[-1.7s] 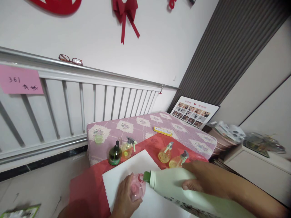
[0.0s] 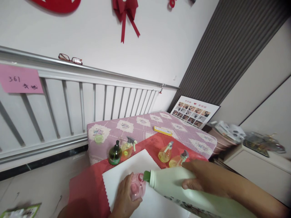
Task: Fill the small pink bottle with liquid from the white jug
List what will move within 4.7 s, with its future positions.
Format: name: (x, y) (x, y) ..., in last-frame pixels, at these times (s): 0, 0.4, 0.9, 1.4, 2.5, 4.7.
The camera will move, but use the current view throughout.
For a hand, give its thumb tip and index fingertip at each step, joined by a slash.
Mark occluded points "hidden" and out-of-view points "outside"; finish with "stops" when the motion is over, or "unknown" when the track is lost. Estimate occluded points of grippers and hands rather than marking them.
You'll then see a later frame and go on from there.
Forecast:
white detergent jug: (189, 190) (189, 190) (188, 190) (188, 190) (188, 190) (183, 187)
right hand: (185, 183)/(186, 180) (185, 183)/(186, 180) (184, 183)/(186, 179) (184, 183)/(185, 179) (183, 183)/(185, 179) (185, 175)/(181, 174)

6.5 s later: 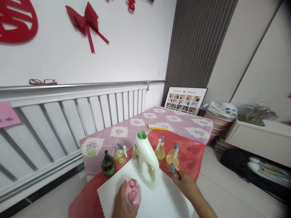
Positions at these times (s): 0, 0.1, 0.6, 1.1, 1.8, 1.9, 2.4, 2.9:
gray spray trigger head: (173, 169) (179, 167) (161, 153) (134, 169) (133, 176) (133, 176) (133, 177) (134, 179)
left hand: (134, 199)/(125, 182) (133, 199)/(125, 182) (132, 204)/(125, 182) (133, 205)/(126, 182) (134, 206)/(126, 182) (133, 206)/(126, 182) (133, 206)/(127, 182) (133, 204)/(125, 181)
right hand: (174, 175)/(174, 177) (177, 171)/(178, 175) (150, 161)/(152, 155) (130, 177)/(131, 171) (129, 184)/(127, 176) (130, 185)/(126, 178) (130, 187)/(129, 181) (130, 186)/(131, 182)

